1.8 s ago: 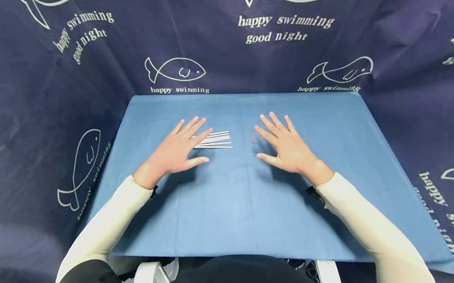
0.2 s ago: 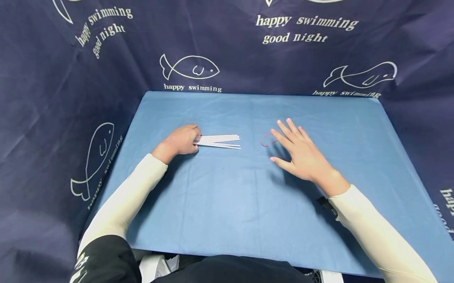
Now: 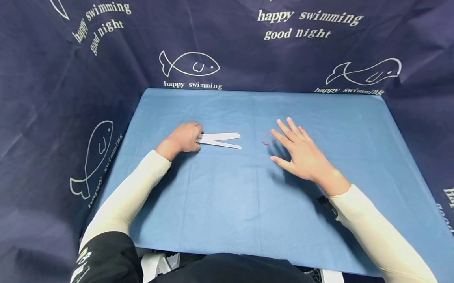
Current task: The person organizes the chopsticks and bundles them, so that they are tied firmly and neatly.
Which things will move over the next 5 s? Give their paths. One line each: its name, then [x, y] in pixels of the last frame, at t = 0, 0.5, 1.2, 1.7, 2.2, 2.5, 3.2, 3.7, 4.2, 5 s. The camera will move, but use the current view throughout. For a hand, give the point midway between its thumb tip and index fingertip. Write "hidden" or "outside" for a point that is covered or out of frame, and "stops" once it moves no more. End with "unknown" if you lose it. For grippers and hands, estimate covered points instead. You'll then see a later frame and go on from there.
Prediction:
bunch of white chopsticks: [210, 139] [206, 140] [211, 138] [223, 144] [222, 146] [226, 147] [226, 145] [229, 149] [223, 152] [218, 154]
left hand: [201, 141] [200, 144] [209, 141] [219, 147] [223, 146] [229, 149] [229, 149] [238, 152] [236, 155] [227, 159]
right hand: [276, 145] [278, 145] [276, 142] [267, 131] [261, 139] [258, 137] [259, 136] [258, 132] [255, 131] [283, 141]

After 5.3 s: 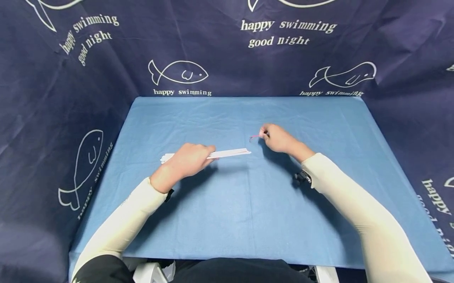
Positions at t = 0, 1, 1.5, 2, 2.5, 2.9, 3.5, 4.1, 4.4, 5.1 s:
bunch of white chopsticks: [206, 156] [208, 148] [201, 143] [203, 144] [206, 154] [207, 160] [201, 147] [200, 146] [202, 150] [216, 162]
red rubber band: [255, 138] [247, 143] [239, 142] [241, 144] [249, 153] [249, 158] [241, 148] [241, 143] [243, 147] [256, 164]
left hand: [216, 159] [217, 151] [212, 145] [213, 147] [214, 157] [217, 159] [208, 148] [208, 147] [210, 152] [223, 166]
right hand: [266, 137] [252, 145] [246, 159] [246, 151] [247, 157] [244, 159] [246, 159] [250, 153] [248, 158] [256, 163]

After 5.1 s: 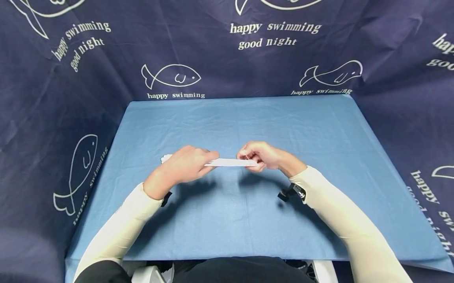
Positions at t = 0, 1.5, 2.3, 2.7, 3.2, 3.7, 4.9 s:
bunch of white chopsticks: [209, 161] [204, 162] [194, 150] [193, 149] [194, 150] [193, 153] [208, 167]
red rubber band: [248, 161] [244, 155] [233, 146] [234, 147] [235, 146] [232, 151] [246, 170]
left hand: [217, 165] [212, 165] [203, 152] [201, 151] [200, 151] [202, 156] [217, 175]
right hand: [248, 160] [250, 145] [243, 155] [245, 153] [246, 157] [240, 164] [244, 169]

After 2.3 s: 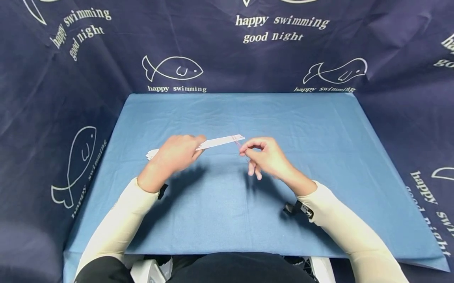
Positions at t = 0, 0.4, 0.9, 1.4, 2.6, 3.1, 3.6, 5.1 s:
bunch of white chopsticks: [196, 145] [196, 145] [196, 145] [195, 149] [210, 164] [208, 163] [208, 163] [207, 155]
red rubber band: [237, 142] [237, 143] [239, 143] [235, 147] [249, 167] [248, 165] [246, 164] [244, 155]
left hand: [205, 148] [203, 146] [203, 147] [205, 152] [220, 171] [217, 168] [215, 169] [214, 159]
right hand: [246, 152] [249, 150] [249, 153] [243, 161] [247, 166] [246, 159] [251, 161] [257, 157]

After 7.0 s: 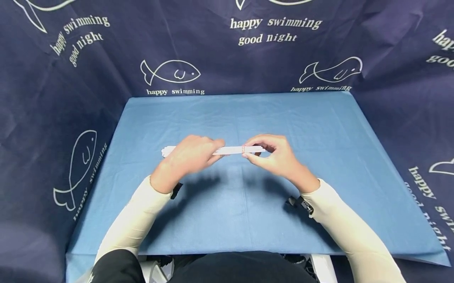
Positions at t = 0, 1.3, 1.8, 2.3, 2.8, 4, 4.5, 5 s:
red rubber band: [243, 149] [243, 146] [243, 150] [242, 147] [239, 150] [241, 149] [235, 152] [232, 152]
left hand: [223, 154] [229, 149] [236, 151] [234, 150] [234, 154] [213, 151] [214, 155] [212, 155]
right hand: [249, 153] [247, 148] [243, 151] [250, 150] [241, 151] [242, 150] [238, 151] [233, 150]

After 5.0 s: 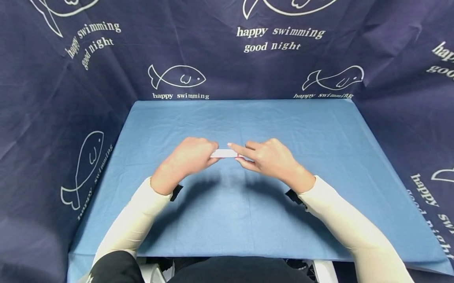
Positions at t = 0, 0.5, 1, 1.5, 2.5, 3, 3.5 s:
bunch of white chopsticks: [226, 153] [225, 153] [226, 151] [228, 155] [232, 166] [231, 149] [232, 147]
red rubber band: [237, 155] [231, 153] [234, 151] [234, 155] [234, 166] [229, 150] [231, 148]
left hand: [217, 157] [217, 160] [220, 157] [220, 159] [228, 169] [224, 157] [219, 153]
right hand: [238, 152] [252, 152] [256, 137] [254, 142] [253, 156] [248, 152] [252, 150]

